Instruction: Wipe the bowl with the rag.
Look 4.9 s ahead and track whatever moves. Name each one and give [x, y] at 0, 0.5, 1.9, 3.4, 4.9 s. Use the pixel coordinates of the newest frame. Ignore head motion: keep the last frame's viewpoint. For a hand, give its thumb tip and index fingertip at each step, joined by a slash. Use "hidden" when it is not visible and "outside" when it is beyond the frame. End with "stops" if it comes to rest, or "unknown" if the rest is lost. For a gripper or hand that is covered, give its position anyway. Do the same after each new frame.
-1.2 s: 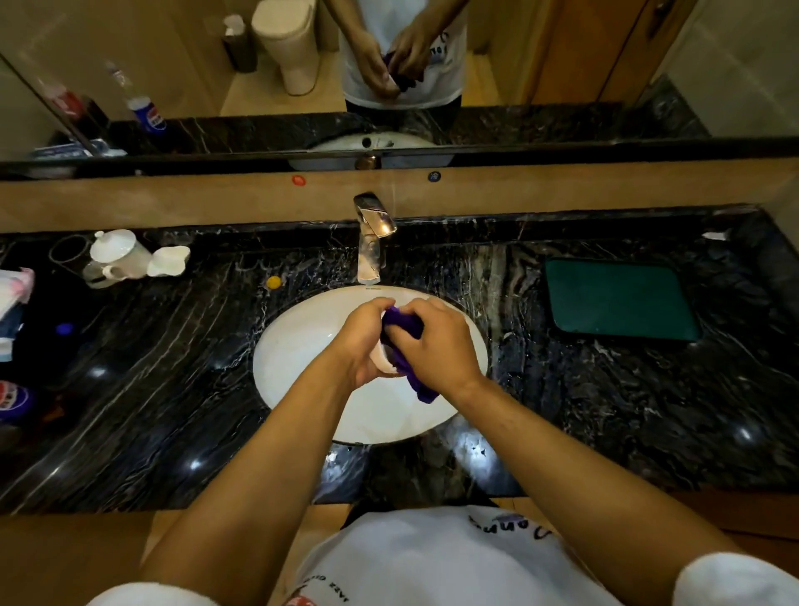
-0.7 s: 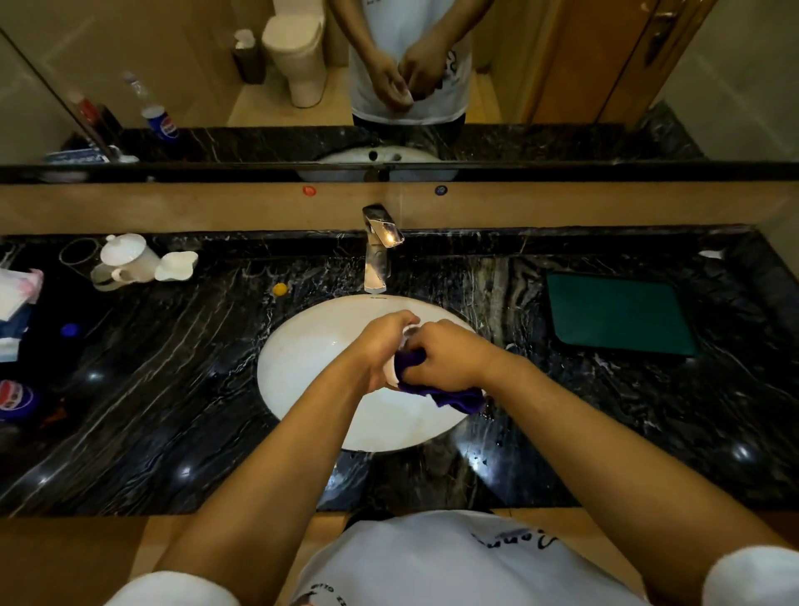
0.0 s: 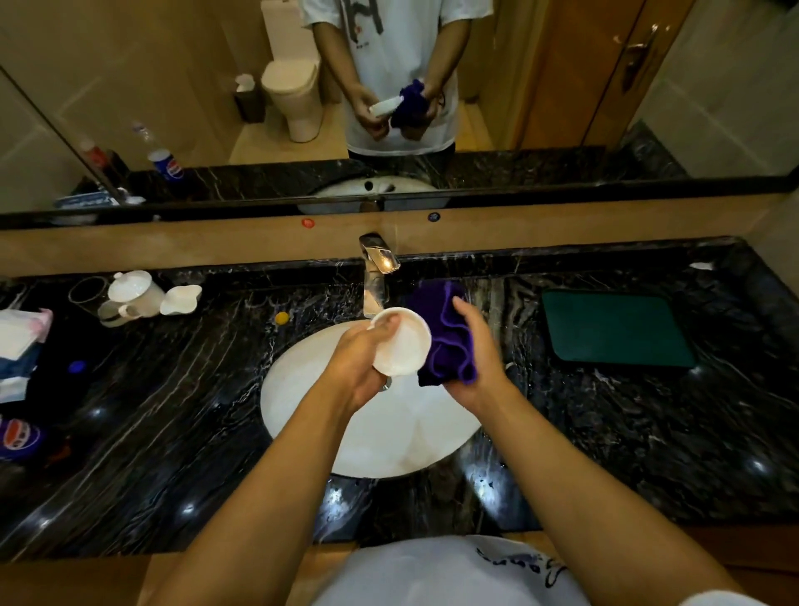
small white bowl: [401, 341] [408, 327] [426, 343] [440, 338] [436, 305]
purple rag: [443, 332] [443, 338] [458, 326] [478, 327] [476, 305]
left hand: [396, 325]/[397, 326] [395, 309]/[407, 319] [416, 314]/[403, 350] [427, 313]/[425, 341] [422, 302]/[429, 315]
right hand: [444, 305]/[424, 306] [423, 334]/[432, 316] [435, 331]/[444, 300] [458, 333]/[455, 305] [448, 313]/[475, 286]

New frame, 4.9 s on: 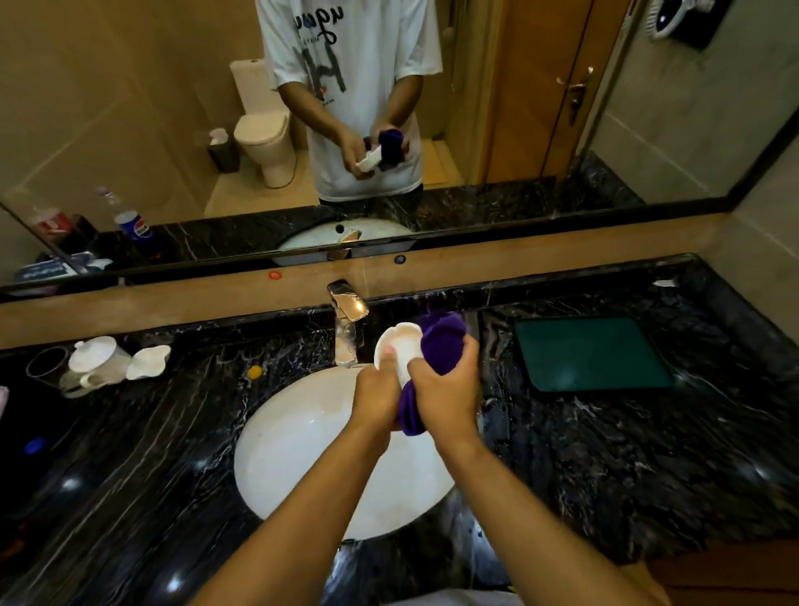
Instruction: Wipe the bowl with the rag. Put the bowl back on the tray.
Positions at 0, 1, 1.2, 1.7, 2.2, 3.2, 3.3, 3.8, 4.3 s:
small white bowl: [402, 354] [411, 362] [398, 365] [416, 380] [469, 400] [567, 341] [564, 339] [577, 334] [564, 343]
purple rag: [436, 356] [430, 364] [419, 368] [435, 369] [484, 373] [612, 336] [632, 349] stops
left hand: [388, 352]/[397, 363] [418, 372]/[420, 372] [409, 369]/[413, 365] [405, 360]/[417, 359] [466, 372]/[478, 376] [560, 322]/[557, 331] [556, 320]/[556, 328] [563, 310]/[554, 334] [544, 341]/[543, 340]
right hand: [412, 363]/[437, 333] [432, 332]/[417, 335] [419, 342]/[415, 353] [419, 354]/[424, 357] [480, 364]/[484, 363] [602, 340]/[618, 319] [599, 341]/[590, 316] [587, 339]/[580, 317] [583, 339]/[577, 337]

